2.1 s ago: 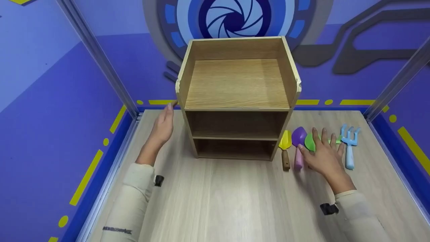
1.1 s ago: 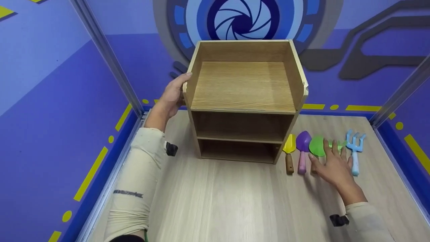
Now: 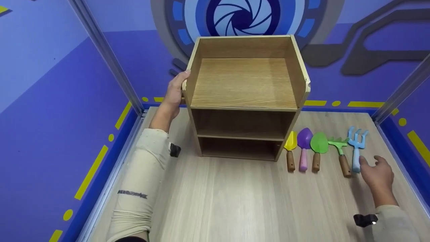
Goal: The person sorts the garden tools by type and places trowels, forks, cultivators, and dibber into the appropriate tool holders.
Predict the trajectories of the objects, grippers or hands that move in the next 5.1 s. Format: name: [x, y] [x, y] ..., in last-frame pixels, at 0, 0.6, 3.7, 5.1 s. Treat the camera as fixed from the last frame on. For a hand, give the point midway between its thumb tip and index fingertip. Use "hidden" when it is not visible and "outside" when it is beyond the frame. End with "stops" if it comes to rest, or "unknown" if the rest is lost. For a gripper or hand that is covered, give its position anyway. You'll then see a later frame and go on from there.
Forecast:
light blue garden fork: [357, 150] [357, 150] [360, 150] [337, 129]
right hand: [371, 159] [363, 162] [354, 164] [336, 145]

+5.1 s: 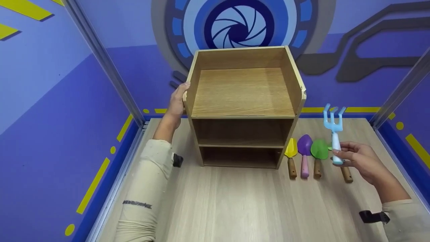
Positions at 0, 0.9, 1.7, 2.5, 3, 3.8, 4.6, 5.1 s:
light blue garden fork: [335, 134] [324, 120] [321, 110] [281, 109] [254, 103] [233, 95] [227, 92] [224, 89]
right hand: [335, 151] [325, 143] [323, 137] [285, 134] [259, 126] [237, 112] [229, 106] [225, 101]

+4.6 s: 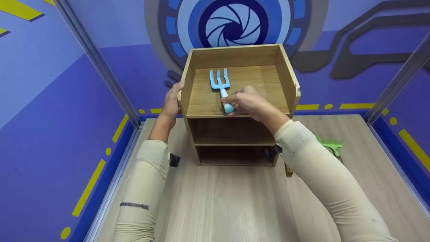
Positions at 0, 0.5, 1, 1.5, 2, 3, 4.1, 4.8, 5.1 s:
light blue garden fork: [222, 91] [219, 87] [213, 84] [210, 83] stops
right hand: [224, 105] [221, 100] [213, 98] [210, 95] [211, 95] [211, 95] [212, 94] [218, 95] [234, 99]

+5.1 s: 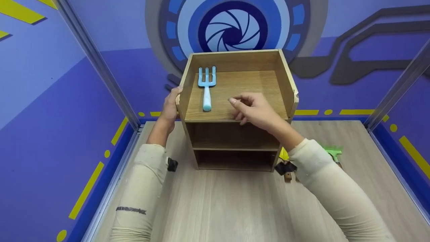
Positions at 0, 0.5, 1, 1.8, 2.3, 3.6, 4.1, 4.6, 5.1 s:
right hand: [232, 104] [264, 106] [306, 106] [331, 124] [341, 146] [339, 172] [339, 176] [338, 173] [333, 175]

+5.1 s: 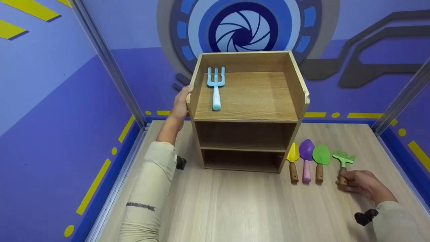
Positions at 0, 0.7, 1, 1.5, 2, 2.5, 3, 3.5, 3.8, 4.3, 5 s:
green hand rake with wooden handle: [343, 168] [344, 167] [344, 165] [339, 158] [332, 145] [328, 131] [330, 120] [331, 114] [329, 110] [314, 105] [289, 101]
right hand: [341, 178] [342, 178] [340, 175] [340, 167] [332, 153] [328, 141] [330, 132] [331, 126] [329, 124] [316, 118] [291, 115]

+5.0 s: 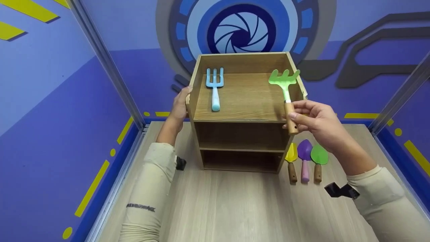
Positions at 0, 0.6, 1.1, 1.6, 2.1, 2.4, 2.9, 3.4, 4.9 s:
green hand rake with wooden handle: [288, 101] [269, 98] [257, 97] [252, 97] [250, 90] [249, 88] [247, 86] stops
right hand: [290, 115] [271, 111] [258, 108] [253, 105] [252, 98] [250, 95] [248, 92] stops

